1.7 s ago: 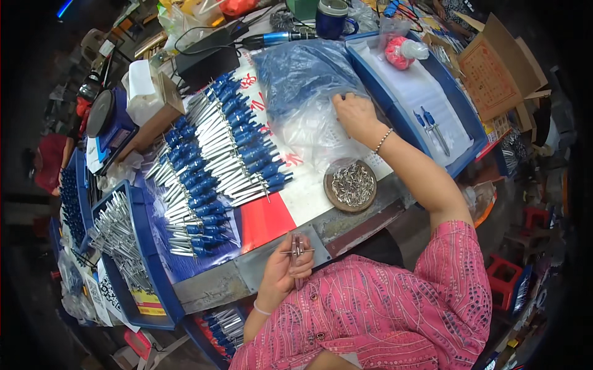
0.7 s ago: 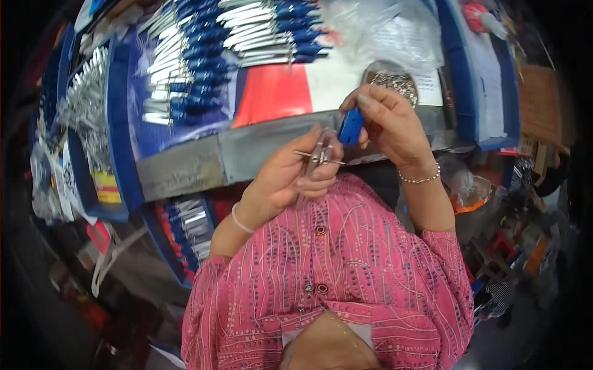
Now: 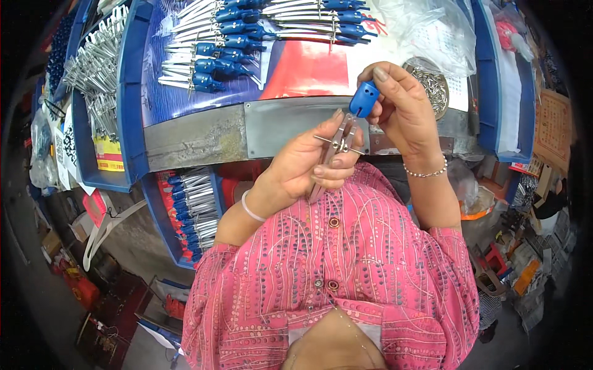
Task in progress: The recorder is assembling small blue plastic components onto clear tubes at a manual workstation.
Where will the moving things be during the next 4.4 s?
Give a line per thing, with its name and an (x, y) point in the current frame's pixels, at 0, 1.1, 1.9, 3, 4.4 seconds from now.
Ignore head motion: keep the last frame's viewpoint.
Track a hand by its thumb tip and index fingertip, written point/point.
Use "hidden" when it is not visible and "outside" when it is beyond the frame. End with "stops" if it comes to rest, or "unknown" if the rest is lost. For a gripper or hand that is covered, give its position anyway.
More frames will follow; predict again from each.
blue plastic compass head: (364, 99) (361, 119) (354, 124) (347, 116) (348, 114)
left hand: (333, 113)/(358, 141) (337, 119)/(369, 145) (330, 111)/(368, 133) (327, 103)/(359, 121) (330, 103)/(362, 118)
right hand: (381, 70)/(364, 77) (371, 92)/(359, 99) (368, 95)/(355, 99) (354, 87)/(344, 96) (352, 85)/(343, 91)

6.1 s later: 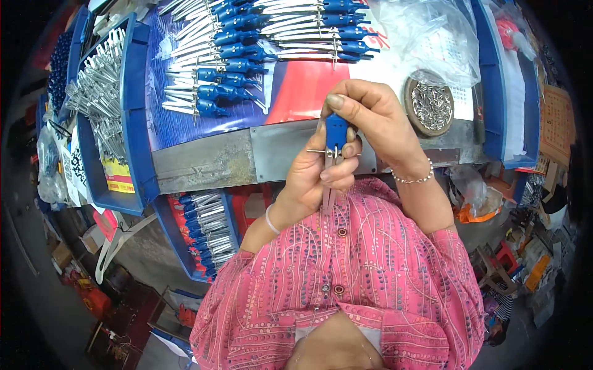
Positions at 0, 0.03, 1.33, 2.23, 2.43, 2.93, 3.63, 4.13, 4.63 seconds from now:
metal compass legs with cross screw: (332, 164) (333, 163) (314, 165) (318, 165) (318, 162) (324, 160) (333, 159) (346, 162) (341, 161)
blue plastic compass head: (336, 131) (337, 131) (315, 133) (320, 131) (320, 128) (327, 128) (341, 126) (355, 132) (349, 126)
left hand: (315, 123)/(350, 139) (317, 122)/(351, 137) (296, 126)/(329, 137) (303, 126)/(334, 134) (303, 124)/(335, 134) (308, 122)/(342, 133) (315, 118)/(352, 131) (335, 120)/(366, 137) (326, 116)/(356, 136)
right hand: (335, 106)/(327, 115) (336, 103)/(327, 113) (312, 102)/(306, 117) (319, 97)/(313, 111) (319, 95)/(313, 109) (324, 97)/(319, 108) (342, 92)/(333, 102) (362, 102)/(349, 108) (432, 104)/(434, 95)

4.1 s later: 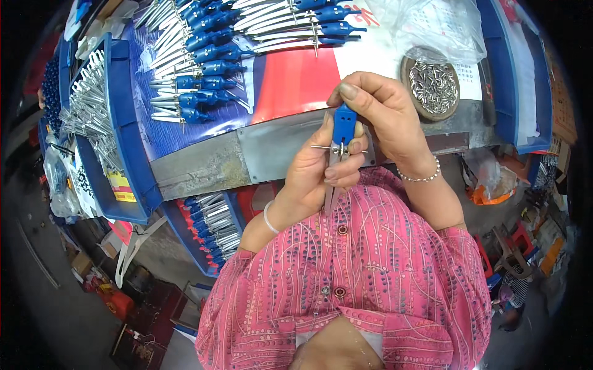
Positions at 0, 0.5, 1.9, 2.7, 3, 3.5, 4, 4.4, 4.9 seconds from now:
metal compass legs with cross screw: (336, 159) (331, 158) (334, 164) (349, 173) (337, 162) (338, 167) (339, 171) (343, 180) (352, 176)
blue plastic compass head: (344, 125) (336, 119) (343, 128) (361, 137) (349, 131) (349, 134) (348, 137) (358, 150) (364, 142)
small metal pin: hidden hidden (346, 130) (349, 127) (350, 126) (349, 130) (348, 135) (354, 136) (362, 137)
small metal pin: hidden hidden hidden hidden hidden (433, 84) (356, 139) (363, 153) (369, 140)
left hand: (321, 114)/(356, 130) (310, 111)/(345, 130) (319, 122)/(348, 132) (347, 139)/(372, 147) (331, 122)/(363, 138) unknown
right hand: (347, 91)/(335, 99) (433, 84)/(434, 74) (356, 140)/(359, 130) (368, 142)/(360, 123) (443, 90)/(444, 81) (441, 92)/(441, 85) (365, 146)/(369, 138) (365, 160)/(363, 129) (376, 110)/(366, 124)

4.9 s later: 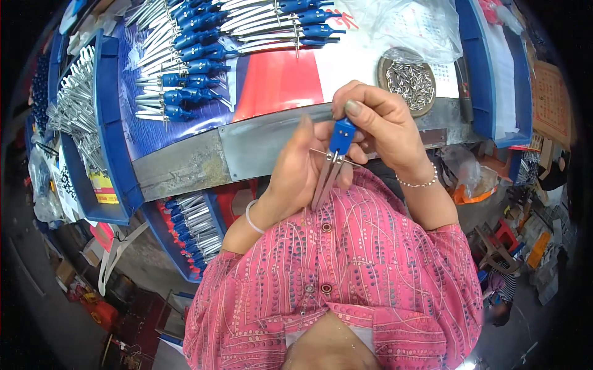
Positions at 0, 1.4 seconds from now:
metal compass legs with cross screw: (331, 169) (385, 170)
blue plastic compass head: (342, 136) (400, 127)
left hand: (325, 118)/(353, 133) (394, 152)/(395, 120)
right hand: (354, 104)/(344, 118) (397, 139)/(391, 109)

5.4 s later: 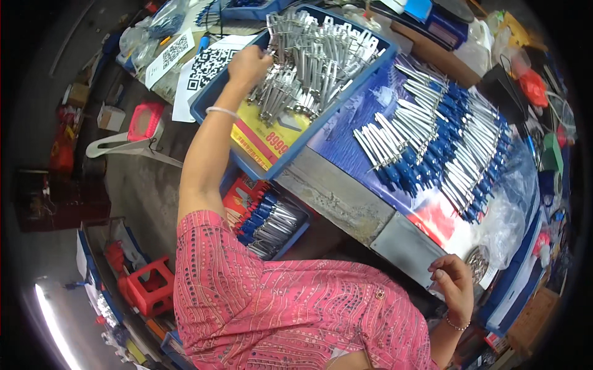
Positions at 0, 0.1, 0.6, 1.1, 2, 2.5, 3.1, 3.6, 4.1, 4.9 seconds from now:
metal compass legs with cross screw: (263, 63) (257, 69) (345, 182) (428, 281) (443, 274) (432, 277) (432, 281) (429, 280) (428, 283) (425, 276)
blue plastic compass head: (511, 219) (511, 219) (511, 219) (511, 219) (511, 219) (505, 227) (458, 270) (461, 267) (459, 270) (450, 265)
left hand: (270, 59)/(259, 60) (259, 55)/(251, 54) (338, 145)/(364, 141) (442, 260)/(441, 274) (450, 258)/(452, 271) (441, 262)/(444, 272) (443, 266)/(446, 278) (441, 263)/(444, 279) (443, 260)/(447, 279) (436, 250)/(444, 269)
right hand: (436, 272)/(437, 268) (435, 273)/(435, 269) (440, 265)/(437, 259) (450, 273)/(449, 276) (499, 249)/(501, 244) (502, 230)/(506, 225) (466, 258)/(459, 256) (474, 254)/(463, 255) (470, 255)/(459, 258) (459, 250)/(451, 252)

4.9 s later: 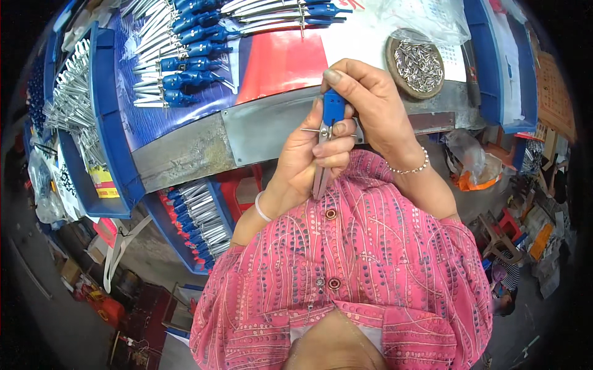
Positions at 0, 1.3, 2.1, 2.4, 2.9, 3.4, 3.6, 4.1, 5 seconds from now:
metal compass legs with cross screw: (325, 143) (325, 142) (325, 137) (324, 133) (319, 124) (321, 132) (324, 134) (326, 133) (336, 142)
blue plastic compass head: (334, 107) (335, 105) (335, 101) (335, 94) (328, 82) (331, 94) (337, 98) (338, 96) (346, 104)
small metal pin: hidden hidden hidden hidden hidden hidden hidden (427, 58) (354, 109)
left hand: (311, 99)/(347, 112) (311, 93)/(346, 106) (311, 92)/(348, 104) (308, 84)/(345, 100) (302, 75)/(340, 87) (302, 85)/(338, 97) (310, 88)/(348, 105) (309, 90)/(351, 105) (324, 102)/(349, 110)
right hand: (334, 75)/(326, 87) (334, 72)/(325, 85) (336, 68)/(325, 80) (334, 60)/(321, 70) (427, 65)/(416, 57) (422, 63)/(425, 52) (425, 58)/(428, 54) (434, 60)/(440, 63) (362, 120)/(369, 111)

